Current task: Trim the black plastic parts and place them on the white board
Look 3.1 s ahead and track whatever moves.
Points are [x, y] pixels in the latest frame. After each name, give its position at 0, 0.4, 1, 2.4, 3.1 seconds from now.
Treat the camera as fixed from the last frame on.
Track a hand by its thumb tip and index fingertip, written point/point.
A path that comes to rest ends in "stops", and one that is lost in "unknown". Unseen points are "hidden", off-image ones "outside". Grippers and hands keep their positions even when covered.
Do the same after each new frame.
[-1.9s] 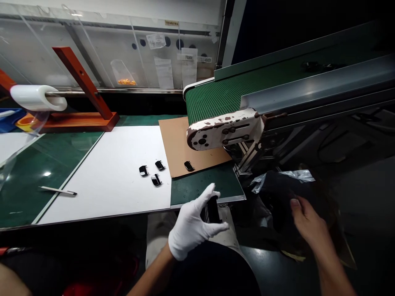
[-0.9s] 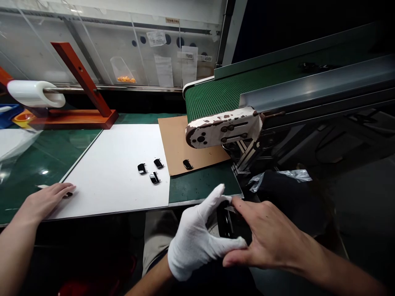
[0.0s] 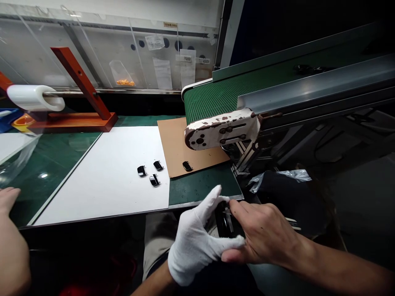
black plastic part: [223, 219] [223, 219] [226, 220] [223, 219] [202, 216]
trimming knife: [231, 214] [230, 216] [232, 211] [229, 214] [240, 223]
left hand: [243, 241]/[220, 186] [243, 238]/[218, 186] [243, 241]/[219, 183] [241, 238]/[217, 185] [221, 252]/[203, 181]
right hand: [224, 264]/[232, 218] [222, 258]/[231, 219] [220, 267]/[231, 215] [221, 255]/[234, 221] [242, 229]/[230, 226]

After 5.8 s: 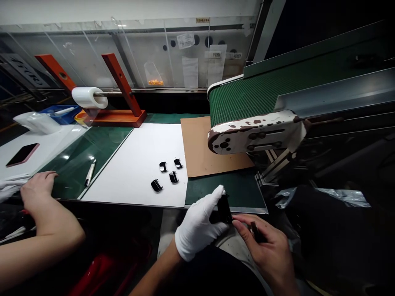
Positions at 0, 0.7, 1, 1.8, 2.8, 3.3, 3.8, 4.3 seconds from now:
black plastic part: [223, 210] [225, 222] [236, 230] [245, 240] [238, 231] [242, 234] [215, 217] [206, 224]
trimming knife: [254, 231] [246, 218] [249, 223] [251, 226] [249, 228] [268, 242] [246, 254] [241, 266]
left hand: [227, 222]/[222, 186] [243, 251]/[226, 189] [253, 266]/[236, 193] [261, 272]/[244, 198] [256, 256]/[234, 195] [262, 275]/[236, 191] [230, 239]/[218, 192] [216, 233]/[208, 194]
right hand: [237, 222]/[233, 221] [253, 219]/[241, 220] [247, 271]/[243, 228] [243, 281]/[246, 229] [240, 267]/[250, 235] [245, 277]/[257, 253] [254, 236]/[235, 230] [238, 242]/[230, 243]

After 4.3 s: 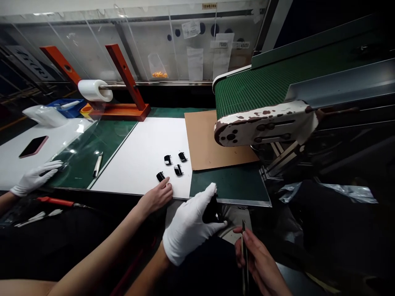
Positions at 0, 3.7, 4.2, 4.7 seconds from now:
black plastic part: [213, 211] [170, 185] stops
black plastic part: hidden hidden [227, 213] [238, 211]
left hand: [222, 221]/[215, 184] [222, 218]/[232, 209] [241, 249]/[234, 182] [245, 237]/[242, 182]

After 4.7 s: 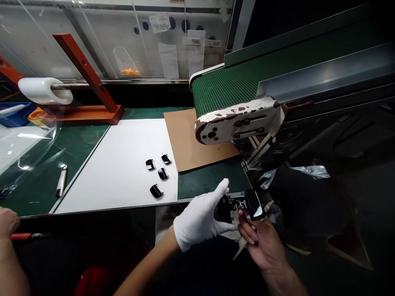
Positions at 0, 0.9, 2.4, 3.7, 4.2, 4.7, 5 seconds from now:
black plastic part: [225, 209] [230, 214] [224, 236] [131, 190] [131, 190] [135, 189] [138, 182]
black plastic part: [255, 205] [268, 215] [258, 229] [225, 223] [214, 231] [224, 228] [224, 228]
black plastic sprue: [240, 206] [248, 211] [241, 227] [237, 228] [230, 231] [238, 229] [239, 231]
trimming knife: [241, 245] [281, 220] hidden [249, 229] [240, 233] [249, 232] [249, 233]
left hand: [235, 231]/[227, 179] [243, 240]/[242, 181] [246, 257]/[240, 222] [163, 206]/[153, 181] [226, 259]/[219, 201] [140, 192]/[134, 175] [151, 183]/[145, 167]
right hand: [246, 211]/[245, 215] [261, 223]/[251, 217] [242, 232]/[243, 225] [233, 228]/[229, 228] [224, 227]/[222, 235] [233, 224]/[230, 231] [234, 224]/[230, 229]

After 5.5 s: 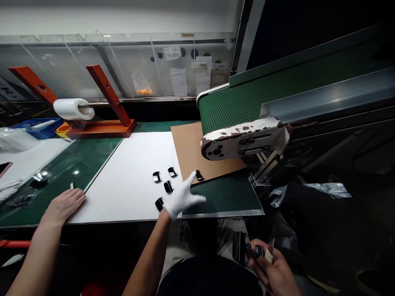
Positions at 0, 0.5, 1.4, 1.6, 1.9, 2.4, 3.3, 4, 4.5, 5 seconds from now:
black plastic part: [239, 247] [226, 251] hidden hidden hidden hidden [268, 264] [271, 259] [270, 253] [266, 250]
black plastic sprue: [254, 251] [244, 250] hidden hidden hidden hidden hidden hidden hidden hidden
trimming knife: [268, 256] [256, 251] [260, 266] [266, 248] [250, 236] [314, 214] [269, 230] [269, 237] stops
left hand: [208, 202]/[200, 173] [239, 280]/[232, 213] [243, 281]/[245, 255] [243, 273]/[249, 249] [237, 251]/[246, 234] unknown
right hand: [251, 244]/[244, 252] [240, 245]/[237, 252] [253, 287]/[247, 291] [247, 253]/[244, 260] [247, 237]/[245, 244] [323, 210]/[311, 213] outside/[271, 254] outside/[265, 244] outside/[263, 237] outside/[268, 241]

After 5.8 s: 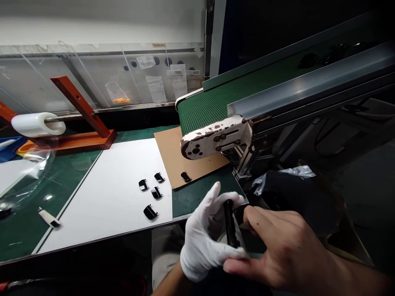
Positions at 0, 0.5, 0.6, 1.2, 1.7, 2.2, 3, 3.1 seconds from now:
black plastic part: [230, 223] [232, 226] [235, 226] [234, 223] [231, 225] [241, 233] [190, 237] [193, 238]
trimming knife: [246, 225] [285, 263] [284, 260] [274, 228] [259, 222] [249, 221] [236, 259] [235, 258]
left hand: [247, 262]/[219, 185] [246, 265]/[226, 189] [249, 267]/[230, 191] [255, 258]/[227, 187] [252, 246]/[226, 185] [265, 268]/[237, 191] [161, 218]/[162, 208] [155, 216]/[160, 208]
right hand: [228, 268]/[249, 238] [249, 239]/[240, 229] [253, 240]/[239, 232] [259, 233]/[255, 224] [246, 273]/[253, 231] outside/[244, 233] [237, 238]/[229, 251] [239, 237]/[230, 251]

